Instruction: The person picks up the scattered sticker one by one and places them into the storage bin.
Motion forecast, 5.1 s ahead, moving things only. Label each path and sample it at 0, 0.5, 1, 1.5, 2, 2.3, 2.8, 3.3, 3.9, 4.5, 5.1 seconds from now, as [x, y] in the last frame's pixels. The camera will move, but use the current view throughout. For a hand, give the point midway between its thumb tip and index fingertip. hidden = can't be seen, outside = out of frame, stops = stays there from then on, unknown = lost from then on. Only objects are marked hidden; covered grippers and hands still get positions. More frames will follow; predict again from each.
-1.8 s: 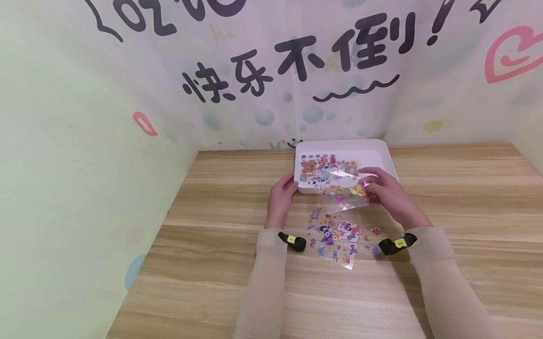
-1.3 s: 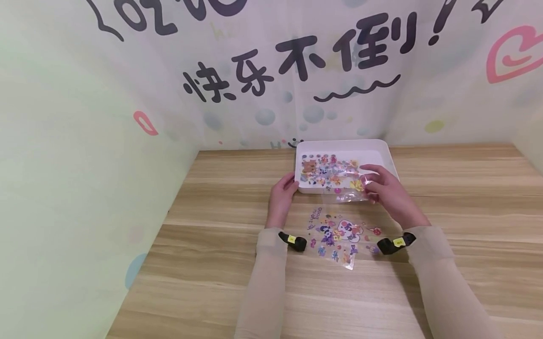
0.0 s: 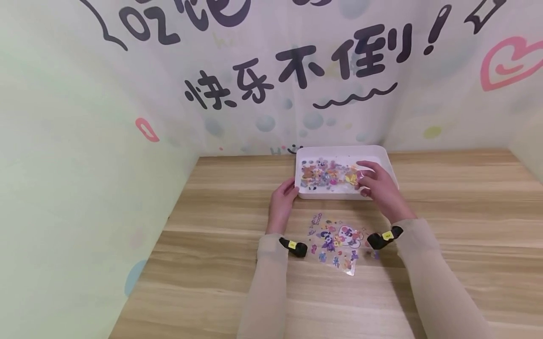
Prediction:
clear sticker sheet with yellow and pastel ponies: [336, 175] [332, 171] [324, 169] [323, 169] [321, 171] [320, 172] stops
right hand: [357, 168] [353, 163] [344, 159] [345, 161] [341, 164] [340, 165] [338, 167] [338, 170] [337, 173] [336, 175] [333, 177]

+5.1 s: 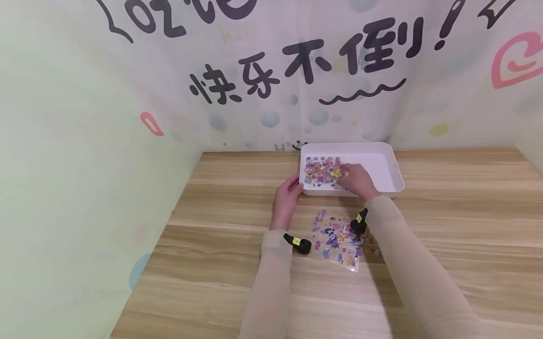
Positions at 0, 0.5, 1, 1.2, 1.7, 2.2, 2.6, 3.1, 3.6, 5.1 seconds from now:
right hand: [338, 174] [338, 176] [339, 172] [340, 167] [340, 162] [345, 168] [341, 190] [345, 203] [345, 208] [346, 222]

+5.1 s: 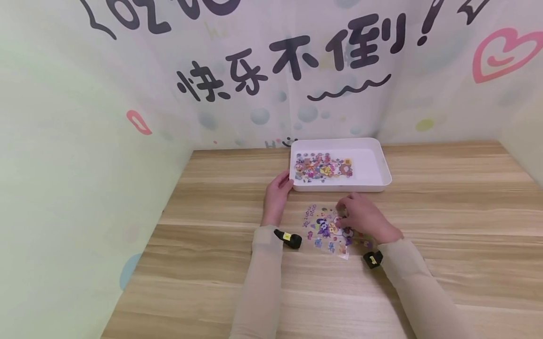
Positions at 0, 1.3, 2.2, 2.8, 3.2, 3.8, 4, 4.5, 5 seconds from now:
right hand: [336, 217] [337, 220] [336, 221] [335, 217] [338, 213] [343, 213] [344, 212] [345, 211] [348, 209]

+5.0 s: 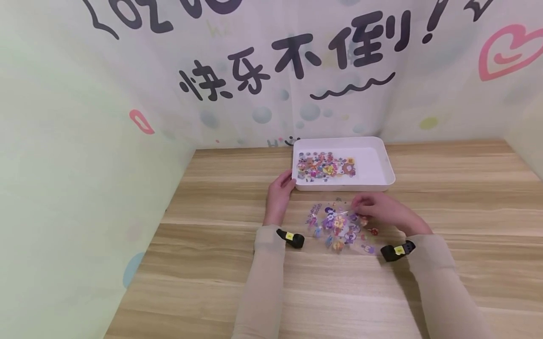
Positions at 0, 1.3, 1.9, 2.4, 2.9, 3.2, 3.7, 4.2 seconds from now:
clear sticker sheet with purple and blue ponies: [335, 224] [342, 207] [350, 193] [354, 185] [355, 180] [355, 178] [351, 171] [344, 165]
right hand: [351, 209] [362, 197] [370, 187] [375, 182] [377, 180] [377, 178] [373, 173] [365, 165]

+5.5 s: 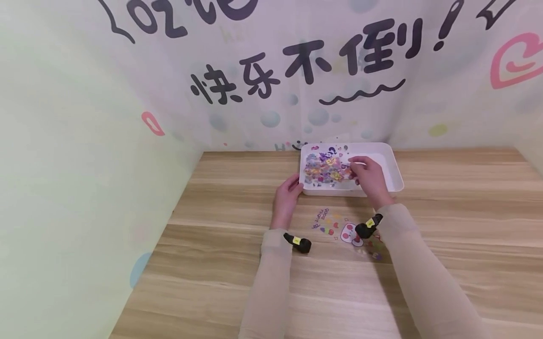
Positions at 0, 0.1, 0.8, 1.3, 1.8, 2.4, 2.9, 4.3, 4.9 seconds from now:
right hand: [349, 161] [349, 161] [349, 163] [345, 165] [341, 167] [340, 172] [341, 171] [340, 174] [341, 169]

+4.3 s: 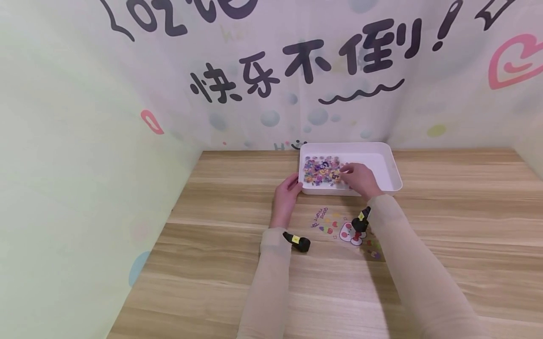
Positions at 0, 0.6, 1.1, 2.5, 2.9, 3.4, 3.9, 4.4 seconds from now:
right hand: [339, 173] [341, 169] [346, 169] [351, 195] [350, 195] [348, 198] [341, 203] [335, 213]

